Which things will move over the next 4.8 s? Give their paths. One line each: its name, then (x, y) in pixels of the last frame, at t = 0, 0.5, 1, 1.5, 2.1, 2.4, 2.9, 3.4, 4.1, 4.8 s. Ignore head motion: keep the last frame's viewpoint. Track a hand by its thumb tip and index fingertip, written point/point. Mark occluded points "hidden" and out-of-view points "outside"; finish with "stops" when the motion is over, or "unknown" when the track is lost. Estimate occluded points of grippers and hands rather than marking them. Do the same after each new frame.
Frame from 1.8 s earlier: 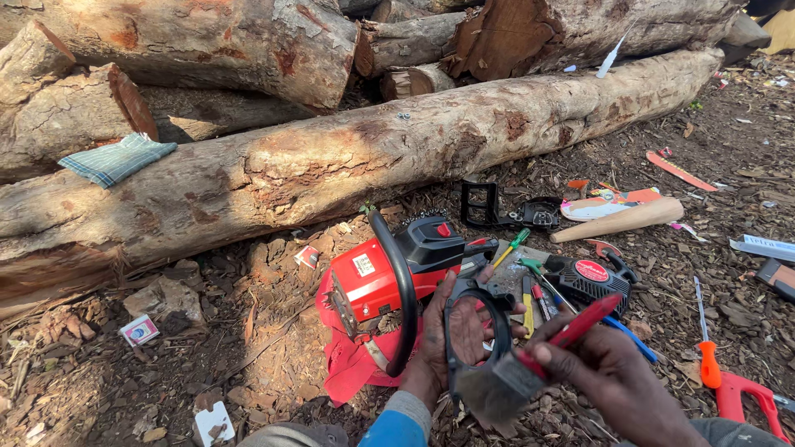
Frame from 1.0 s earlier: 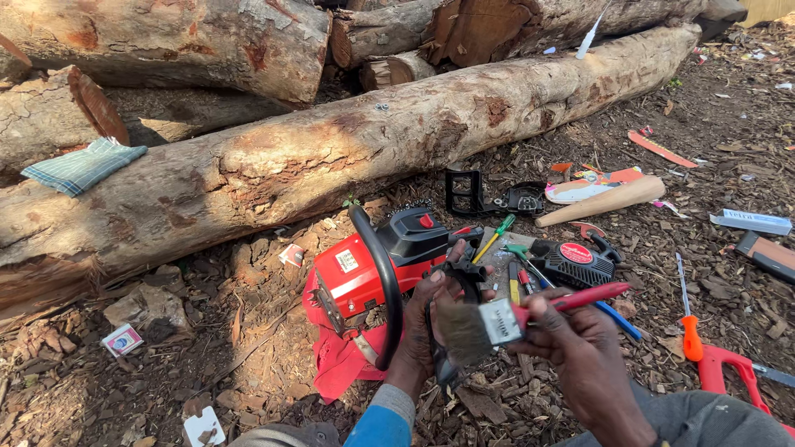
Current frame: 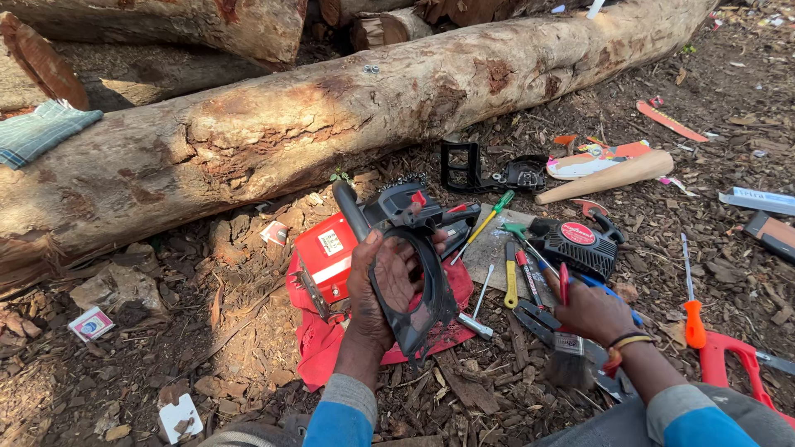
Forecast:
red-handled paintbrush: (568, 328) (558, 309) stops
black plastic ring-shaped cover: (415, 292) (432, 285) (452, 270) (454, 280) (442, 271) (437, 277) (437, 279) (436, 287) (438, 283) (434, 279)
metal T-shaped socket wrench: (479, 303) (481, 293) (563, 229) (501, 282) (502, 242) (461, 259) (450, 272) (449, 281) (451, 271) (460, 277)
left hand: (373, 236)/(420, 212) (402, 243)/(434, 212) (446, 243)/(459, 201) (422, 228)/(461, 217) (428, 212)/(444, 212) (430, 213)/(450, 221) (442, 219)/(448, 217) (442, 222)/(447, 222) (436, 227)/(446, 231) (421, 220)/(443, 222)
right hand: (555, 304)/(568, 289) (476, 338)/(472, 313) (556, 275)/(548, 267) (490, 291)/(481, 296) (529, 274)/(526, 262) (491, 312)/(485, 285) (489, 325)/(473, 288) (466, 359)/(467, 292) (470, 320)/(468, 291) (473, 314)/(475, 294)

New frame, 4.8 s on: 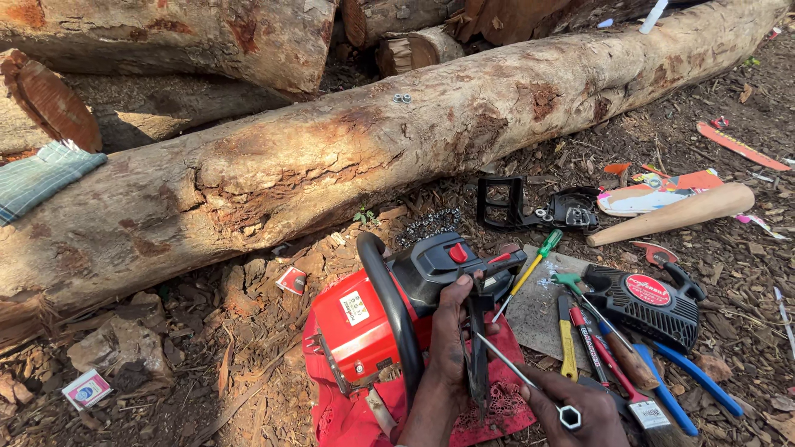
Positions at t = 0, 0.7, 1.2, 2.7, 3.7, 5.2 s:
black plastic ring-shaped cover: (476, 345) (478, 347) (477, 354) (479, 354) (483, 356) (486, 361)
metal T-shaped socket wrench: (522, 376) (516, 377) (497, 361) (500, 377) (514, 377) (545, 368)
left hand: (461, 275)/(484, 272) (474, 280)/(489, 276) (479, 285)/(486, 278) (483, 282)/(493, 281) (487, 281)/(494, 280) (508, 282)/(509, 299)
right hand: (521, 384)/(521, 356) (522, 394)/(519, 367) (524, 419)/(501, 355) (518, 405)/(506, 370) (526, 396)/(512, 365) (545, 373)/(545, 366)

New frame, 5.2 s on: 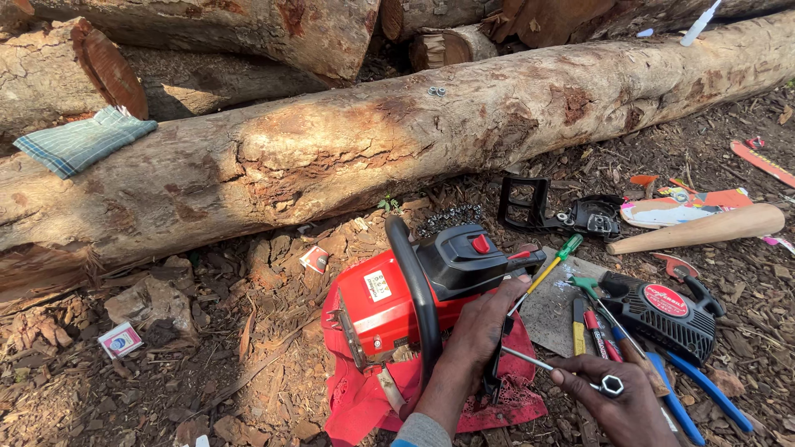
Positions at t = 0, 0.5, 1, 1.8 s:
metal T-shaped socket wrench: (553, 369) (557, 367) (562, 355) (571, 354)
left hand: (525, 278)/(523, 297) (522, 282)/(524, 308) (519, 278)/(521, 316) (525, 285)/(522, 319)
right hand: (552, 374)/(552, 367) (561, 379)/(564, 364) (571, 371)/(573, 361) (581, 359)/(575, 355)

